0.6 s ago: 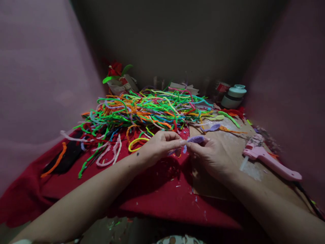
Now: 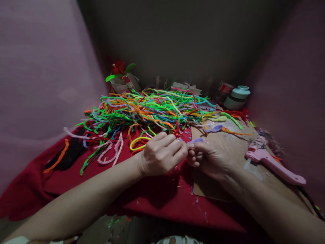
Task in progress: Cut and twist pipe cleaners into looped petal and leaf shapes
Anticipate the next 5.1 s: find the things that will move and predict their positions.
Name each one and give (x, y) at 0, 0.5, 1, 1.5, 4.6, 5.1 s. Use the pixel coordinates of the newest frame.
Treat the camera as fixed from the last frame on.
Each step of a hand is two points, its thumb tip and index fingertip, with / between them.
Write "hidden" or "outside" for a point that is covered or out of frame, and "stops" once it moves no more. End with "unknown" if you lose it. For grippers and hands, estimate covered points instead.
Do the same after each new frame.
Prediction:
purple pipe cleaner petal: (193, 142) (189, 146) (192, 141) (192, 140) (213, 135) (213, 135)
left hand: (185, 151)/(184, 149) (184, 143)/(186, 166) (187, 152)/(184, 159) (186, 146)/(184, 153) (194, 170)/(188, 168) (191, 161)/(188, 159)
right hand: (189, 147)/(194, 153) (187, 149)/(187, 152) (187, 143)/(185, 145) (195, 137)/(190, 137) unknown

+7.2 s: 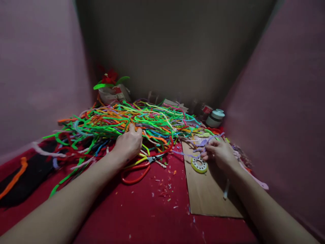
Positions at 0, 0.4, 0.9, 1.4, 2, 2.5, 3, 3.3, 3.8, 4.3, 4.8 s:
long purple pipe cleaner: (202, 146) (206, 143) (188, 166) (194, 162) (178, 160) (173, 144) (157, 135) (156, 132) (159, 134) (169, 132) (166, 134)
scissors with yellow and red handles: (146, 163) (146, 163) (146, 163) (146, 163) (146, 163) hidden hidden hidden (149, 161) (154, 161) (156, 149)
left hand: (143, 137)/(139, 134) (147, 133)/(146, 124) (176, 153)/(180, 160) (173, 149)/(176, 151) (151, 128)/(157, 127) (163, 137)/(167, 131) (170, 145)/(172, 149) (169, 144)/(170, 150) (144, 166)/(142, 165) (150, 164)/(147, 164) (143, 150)/(141, 154)
right hand: (204, 146)/(211, 147) (208, 142)/(212, 142) (193, 161)/(194, 157) (217, 155)/(214, 150) (220, 153)/(214, 152) (212, 144)/(208, 140) (196, 159)/(191, 157) (183, 177)/(179, 177) (184, 151)/(181, 149) (191, 148)/(189, 148) (189, 151)/(187, 150)

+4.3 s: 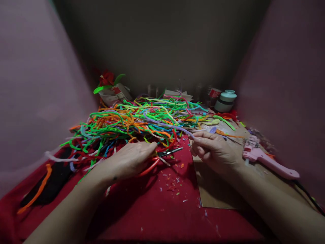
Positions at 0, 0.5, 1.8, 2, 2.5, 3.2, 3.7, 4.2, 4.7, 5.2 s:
long purple pipe cleaner: (166, 125) (164, 128) (161, 128) (161, 129) (163, 128) (140, 127) (142, 128) (186, 137) (190, 142) (180, 137)
scissors with yellow and red handles: (158, 157) (157, 144) (161, 148) (163, 147) (162, 149) (171, 163) stops
left hand: (154, 159)/(151, 160) (144, 147)/(142, 151) (149, 152)/(151, 155) (149, 151)/(153, 154) (150, 152)/(151, 156) (174, 145)/(173, 152) (150, 127)/(149, 129) (171, 136)/(172, 136) (186, 134)/(185, 139) (186, 138)/(183, 143)
right hand: (194, 139)/(192, 139) (192, 143)/(190, 142) (190, 144)/(193, 147) (190, 145)/(192, 149) (192, 141)/(194, 143) (180, 160)/(176, 163) (180, 158)/(186, 165) (188, 141)/(183, 136) (188, 147)/(189, 158) (183, 153)/(179, 161)

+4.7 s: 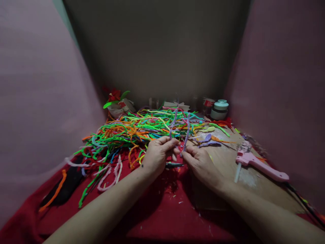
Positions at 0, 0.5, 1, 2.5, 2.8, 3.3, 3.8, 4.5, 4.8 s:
long purple pipe cleaner: (182, 148) (174, 144) (165, 141) (169, 143) (169, 144) (168, 145) (171, 146) (173, 148) (176, 147)
left hand: (178, 141)/(178, 146) (178, 144)/(177, 149) (172, 142)/(172, 141) (178, 148)/(176, 156) (175, 147)/(173, 153) (174, 146)/(172, 148) (177, 149)/(175, 150) (176, 148)/(174, 154) (176, 152)/(177, 154)
right hand: (181, 152)/(183, 162) (176, 158)/(174, 165) (174, 161)/(174, 166) (177, 156)/(176, 162) (177, 160)/(178, 166) (176, 157)/(177, 162) (176, 158)/(175, 160) (177, 156)/(177, 160) (179, 155)/(181, 158)

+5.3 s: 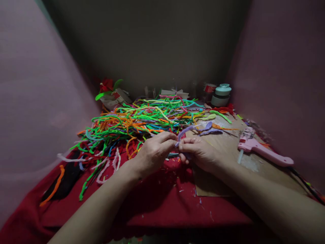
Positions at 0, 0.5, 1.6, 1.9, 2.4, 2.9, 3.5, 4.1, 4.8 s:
long purple pipe cleaner: (180, 138) (172, 154) (173, 140) (172, 140) (175, 151) (172, 157) (181, 162) (179, 161) (184, 147)
left hand: (173, 148)/(178, 151) (179, 148)/(172, 155) (172, 139)/(169, 144) (171, 140)/(168, 146) (175, 147)/(171, 153) (175, 145)/(172, 153) (177, 144)/(176, 147) (176, 142)/(173, 148) (182, 159)/(191, 156)
right hand: (179, 149)/(183, 154) (181, 155)/(179, 161) (175, 149)/(176, 156) (175, 150)/(181, 160) (177, 148)/(177, 155) (174, 153)/(175, 156) (173, 153)/(174, 158) (172, 152)/(174, 155) (182, 146)/(184, 146)

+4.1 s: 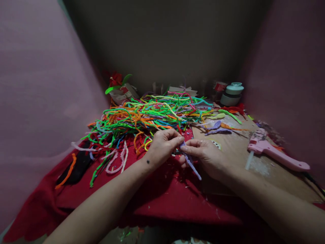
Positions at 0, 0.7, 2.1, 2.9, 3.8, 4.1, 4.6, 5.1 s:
long purple pipe cleaner: (187, 157) (193, 143) (190, 144) (189, 144) (190, 139) (189, 140) (193, 140) (190, 141)
left hand: (185, 138)/(182, 144) (190, 154)/(200, 152) (181, 150)/(183, 152) (190, 159)/(188, 159) (191, 147)/(186, 143) (193, 148)/(188, 147) (193, 156)/(188, 149) (193, 146)/(189, 152)
right hand: (181, 148)/(182, 151) (190, 142)/(192, 142) (189, 150)/(190, 146) (188, 152)/(189, 149) (186, 144)/(185, 147) (186, 146)/(187, 150) (192, 140)/(194, 143) (189, 137)/(189, 143)

